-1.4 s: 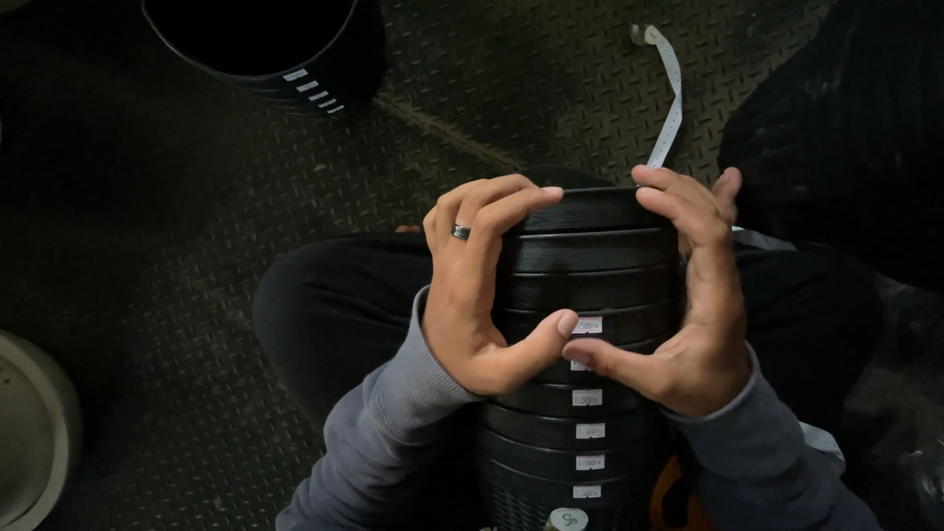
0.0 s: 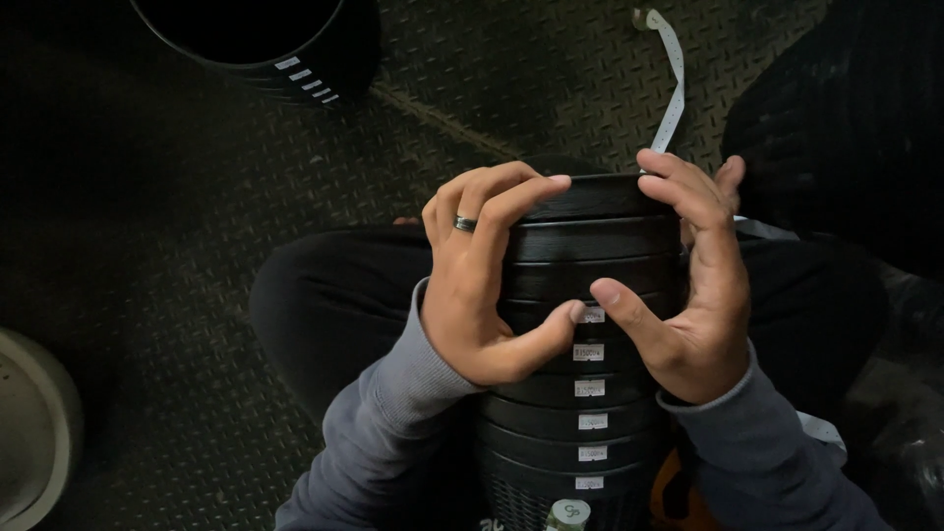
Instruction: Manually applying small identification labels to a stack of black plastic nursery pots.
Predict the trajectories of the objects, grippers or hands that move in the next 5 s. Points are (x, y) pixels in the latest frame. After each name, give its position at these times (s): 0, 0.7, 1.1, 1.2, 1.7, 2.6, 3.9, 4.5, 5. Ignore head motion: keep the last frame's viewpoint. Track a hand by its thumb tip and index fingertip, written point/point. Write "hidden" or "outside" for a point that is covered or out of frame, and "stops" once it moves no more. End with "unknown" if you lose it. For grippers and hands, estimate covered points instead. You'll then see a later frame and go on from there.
left hand: (583, 306)/(560, 186) (575, 302)/(573, 195) (574, 307)/(560, 233) (575, 306)/(562, 208) (575, 304)/(557, 184) (576, 304)/(562, 186) (567, 302)/(552, 180) (566, 298)/(554, 180) (561, 296)/(553, 182)
right hand: (599, 280)/(644, 188) (596, 284)/(633, 206) (591, 292)/(678, 200) (592, 289)/(723, 160) (591, 287)/(633, 186) (590, 283)/(624, 207) (568, 313)/(656, 181) (578, 304)/(654, 183) (572, 313)/(650, 184)

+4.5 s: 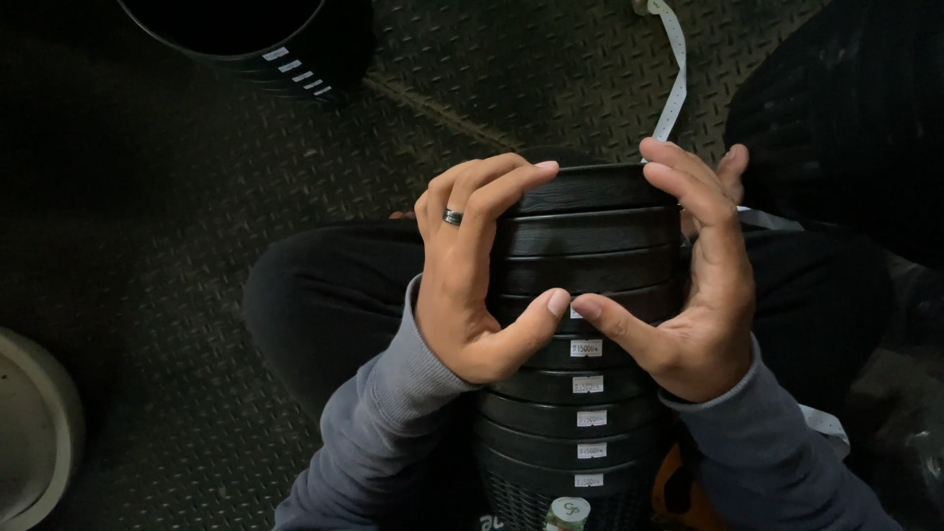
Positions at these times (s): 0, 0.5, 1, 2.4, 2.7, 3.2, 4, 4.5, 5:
stack of black plastic nursery pots: (581, 344) (581, 343) (582, 343) (581, 339) (580, 338) (581, 337) (572, 337) (551, 362) (565, 360)
left hand: (562, 296)/(549, 173) (557, 294)/(548, 174) (560, 293)/(549, 173) (575, 290)/(550, 173) (570, 290)/(550, 173) (570, 287)/(550, 170) (550, 238)/(516, 141) (547, 247)/(519, 170) (552, 245)/(525, 167)
right hand: (576, 300)/(653, 175) (570, 310)/(649, 176) (571, 308)/(648, 175) (581, 294)/(645, 175) (580, 295)/(644, 176) (586, 284)/(642, 175) (569, 284)/(627, 171) (573, 289)/(621, 183) (577, 287)/(626, 180)

